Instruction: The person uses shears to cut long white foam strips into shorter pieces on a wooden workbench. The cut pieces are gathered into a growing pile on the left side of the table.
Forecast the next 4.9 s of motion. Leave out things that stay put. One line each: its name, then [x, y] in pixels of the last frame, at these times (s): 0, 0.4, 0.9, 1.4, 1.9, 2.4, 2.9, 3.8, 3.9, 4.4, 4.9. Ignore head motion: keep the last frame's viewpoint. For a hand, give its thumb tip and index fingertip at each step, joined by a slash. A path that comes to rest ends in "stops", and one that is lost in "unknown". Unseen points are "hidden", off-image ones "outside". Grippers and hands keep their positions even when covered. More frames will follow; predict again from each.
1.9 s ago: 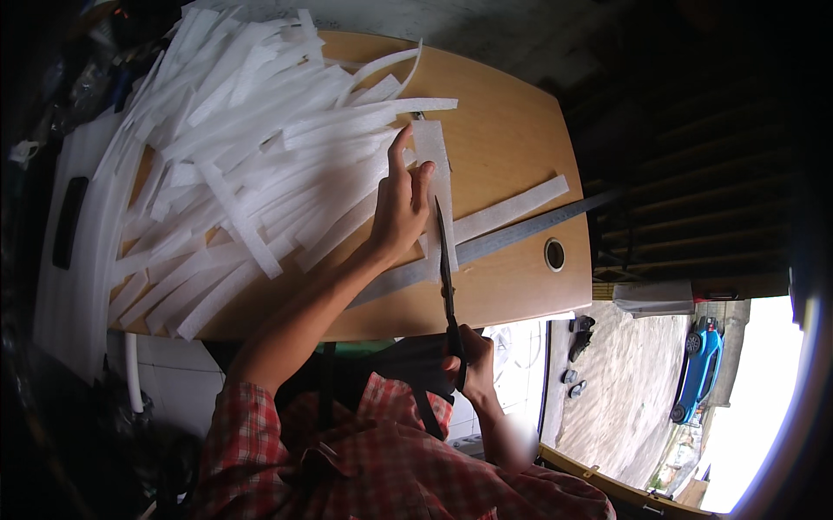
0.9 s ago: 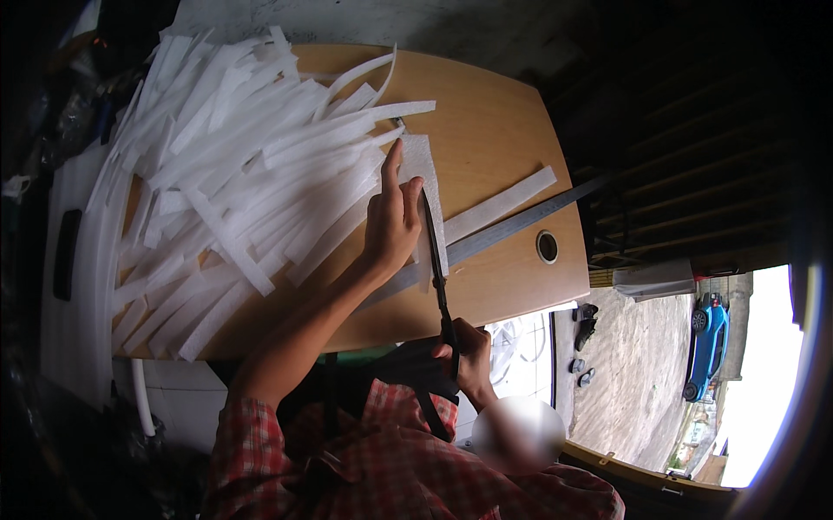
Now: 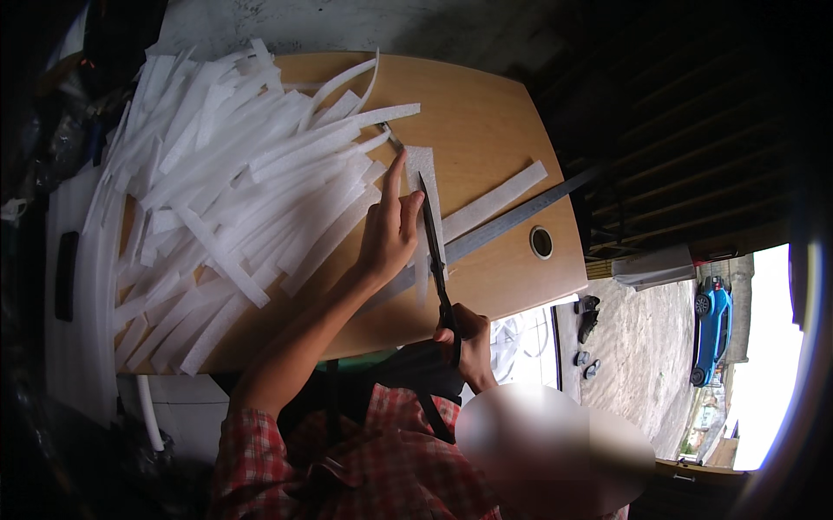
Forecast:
black shears: [437, 270] [441, 261] [459, 257] [493, 267] [486, 261] [485, 265] [492, 272] [478, 318] [474, 324] [459, 315] [454, 304]
white foam strip: [426, 216] [429, 217] [422, 227] [424, 241] [440, 212] [375, 184] hidden hidden hidden hidden hidden
white foam strip: [458, 222] [458, 222] [458, 222] [458, 222] [458, 222] [458, 222] [458, 222] [423, 233] [428, 230] [420, 238] [384, 230]
left hand: [420, 194]/[401, 152] [427, 201]/[411, 156] [425, 197]/[415, 155] [415, 232]/[433, 214] [412, 213]/[423, 196] [381, 195]/[381, 171] [362, 268]/[389, 253] [406, 244]/[405, 224] [415, 238]/[409, 222] [419, 236]/[415, 228] [404, 208]/[400, 197]
right hand: [434, 334]/[445, 330] [441, 327]/[447, 321] [458, 313]/[457, 314] [497, 302]/[482, 308] [490, 299]/[476, 305] [491, 300]/[476, 306] [506, 299]/[480, 305] [500, 360]/[478, 358] [495, 373]/[478, 368] [479, 355]/[466, 353] [463, 348]/[462, 345]

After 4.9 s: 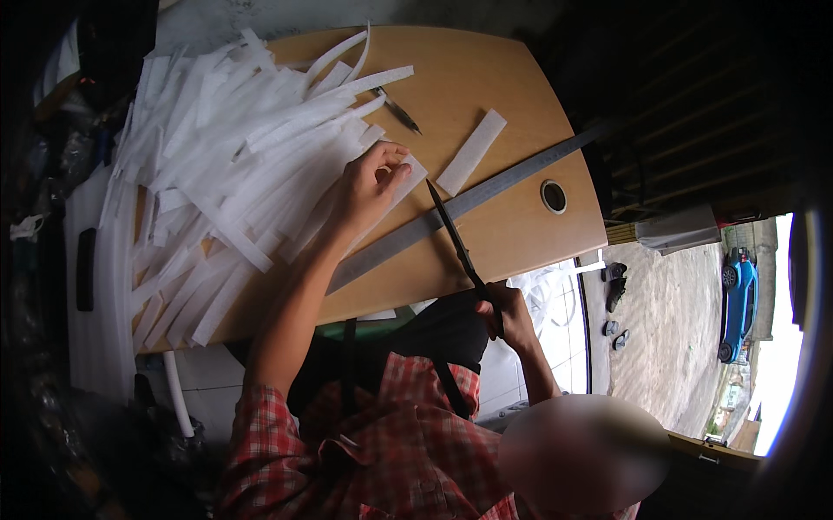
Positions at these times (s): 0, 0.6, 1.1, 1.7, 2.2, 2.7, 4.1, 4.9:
black shears: [466, 264] [438, 303] [435, 309] [432, 309] [429, 303] [430, 293] [432, 280] [434, 266]
white foam strip: [389, 192] [364, 200] [354, 199] [357, 198] [372, 200] [377, 185] [397, 190] [409, 197]
left hand: [406, 167]/[402, 157] [323, 128]/[304, 129] [314, 128]/[293, 127] [317, 127]/[299, 125] [347, 133]/[324, 129] [355, 140]/[342, 138] [378, 156]/[371, 155] [393, 162]/[383, 159]
right hand: [475, 308]/[478, 308] [449, 370]/[461, 347] [442, 370]/[454, 346] [442, 369]/[454, 348] [437, 362]/[450, 346] [433, 362]/[453, 347] [433, 349]/[452, 335] [433, 338]/[449, 327]

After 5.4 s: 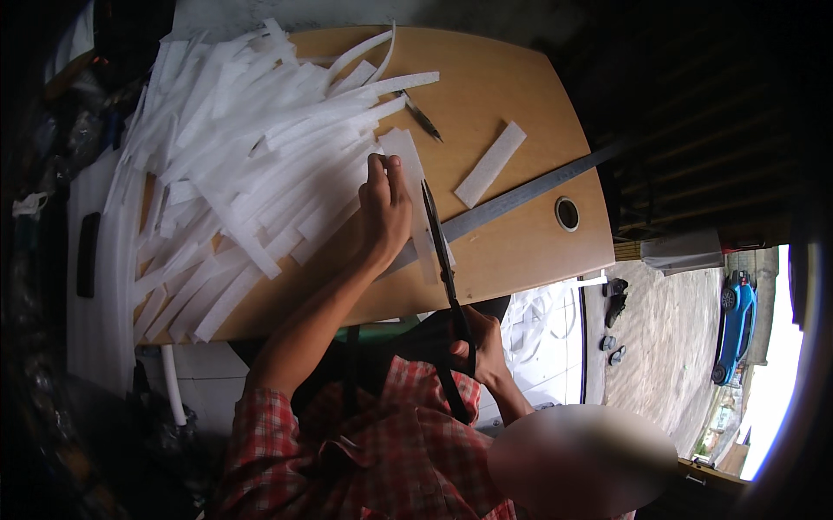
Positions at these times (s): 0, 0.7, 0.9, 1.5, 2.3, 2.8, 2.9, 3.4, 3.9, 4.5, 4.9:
black shears: [448, 276] [445, 263] [444, 258] [445, 256] [485, 283] [514, 270] [516, 267] [518, 267] [523, 256] [520, 254] [520, 268]
white foam strip: [418, 205] [429, 223] [430, 224] [432, 225] [432, 212] [445, 223] [437, 218] hidden hidden hidden hidden
short white foam strip: [491, 164] [491, 164] [491, 164] [491, 164] [491, 164] [491, 164] [491, 164] [491, 164] [491, 164] [492, 159] [477, 127]
left hand: [396, 157]/[395, 171] [420, 173]/[415, 192] [423, 173]/[419, 188] [427, 175]/[425, 190] [417, 167]/[409, 165] [421, 219]/[454, 214] [421, 216]/[444, 210] [260, 74]/[259, 43] [654, 494]/[666, 460] [481, 166]/[471, 156] [464, 148]/[451, 157]
right hand: [445, 348]/[455, 332] [450, 332]/[456, 323] [452, 327]/[455, 324] [442, 322]/[443, 316] [499, 346]/[476, 331] [531, 331]/[496, 319] [535, 329]/[497, 318] [533, 316]/[501, 311] [532, 295]/[511, 298] [526, 292]/[505, 295] [526, 311]/[496, 303]

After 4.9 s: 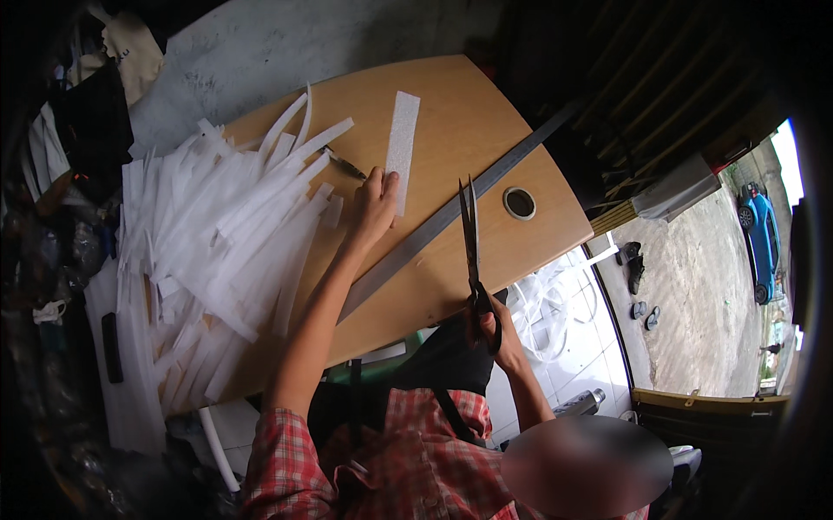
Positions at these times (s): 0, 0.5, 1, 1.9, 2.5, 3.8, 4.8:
black shears: [474, 276] [425, 290] [425, 287] [426, 288] [425, 279] [422, 283] [432, 265]
short white foam strip: [401, 153] [373, 164] [384, 177] [381, 186] [390, 200] [402, 232] [413, 254]
left hand: [393, 179]/[385, 191] [383, 195]/[382, 219] [389, 209]/[389, 227] [380, 204]/[381, 222] [380, 202]/[381, 225] [377, 202]/[379, 224] [400, 221]/[402, 239]
right hand: [483, 318]/[467, 315] [438, 354]/[441, 337] [426, 349]/[444, 340] [424, 354]/[449, 342] [422, 349]/[447, 336] [419, 347]/[444, 339] [442, 321]/[452, 314]

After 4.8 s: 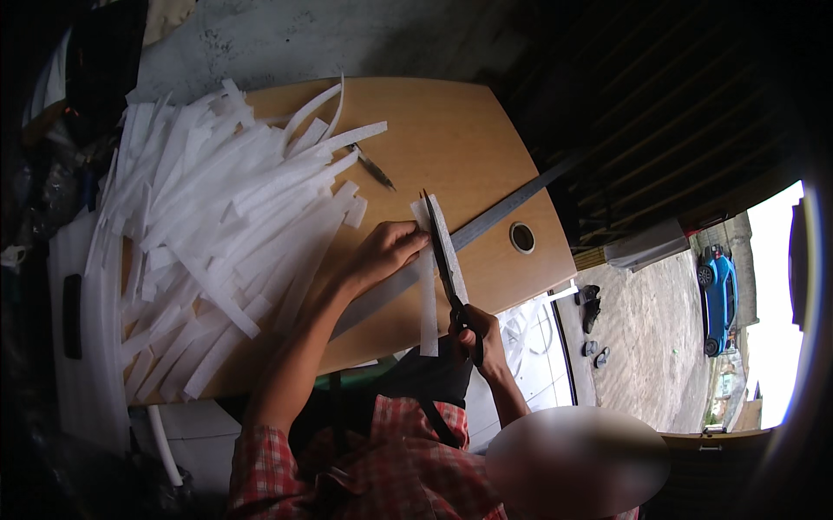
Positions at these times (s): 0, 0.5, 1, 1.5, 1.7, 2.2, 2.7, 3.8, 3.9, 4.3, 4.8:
black shears: [449, 282] [444, 280] [484, 281] [505, 304] [502, 304] [492, 307] [491, 317] [470, 381] [459, 385] [448, 376] [468, 372]
short white foam strip: [428, 269] [429, 279] [432, 252] [425, 259] [404, 241] hidden hidden hidden hidden hidden hidden
left hand: [426, 236]/[423, 253] [413, 216]/[405, 238] [401, 209]/[393, 228] [413, 256]/[429, 249] [389, 241]/[399, 234] [246, 199]/[232, 95] unknown
right hand: [460, 336]/[454, 331] [453, 336]/[458, 326] [494, 331]/[485, 329] [512, 345]/[499, 348] [512, 345]/[498, 347] [500, 345]/[488, 347] [499, 355]/[489, 358] [465, 376]/[458, 399] [454, 380]/[448, 401] [443, 370]/[436, 390] [466, 376]/[458, 391]

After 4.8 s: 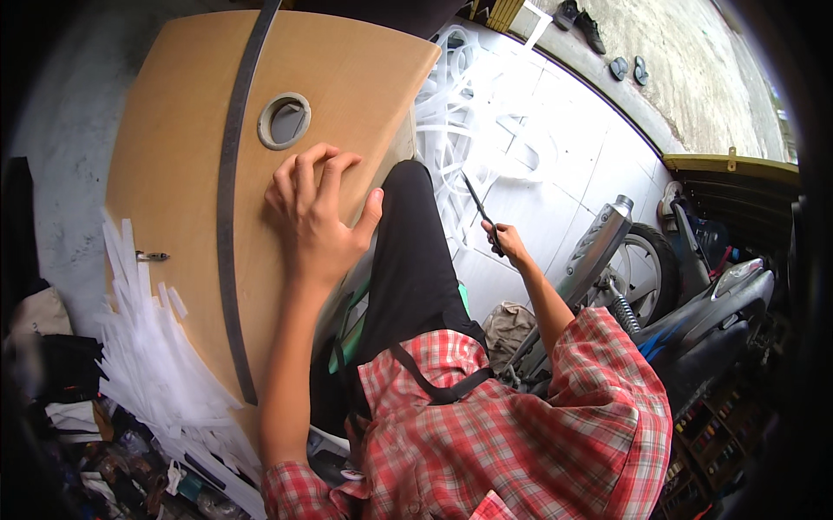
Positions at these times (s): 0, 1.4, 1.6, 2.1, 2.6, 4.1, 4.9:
black shears: [483, 213] [445, 249] [437, 247] [446, 234] [474, 227] outside [351, 248]
long white foam strip: hidden [248, 270] [226, 298] [189, 333] [230, 306] [190, 253] [222, 277]
left hand: [373, 194]/[355, 163] [181, 363]/[204, 367] [163, 387]/[185, 388] [126, 441]/[145, 435] [134, 456]/[127, 436] [228, 362]/[245, 365] [246, 381]/[250, 386]
right hand: [481, 222]/[489, 239] [504, 322]/[463, 297] [495, 325]/[459, 295] [525, 283]/[463, 286] [540, 259]/[486, 276] outside [404, 276]/[412, 244]

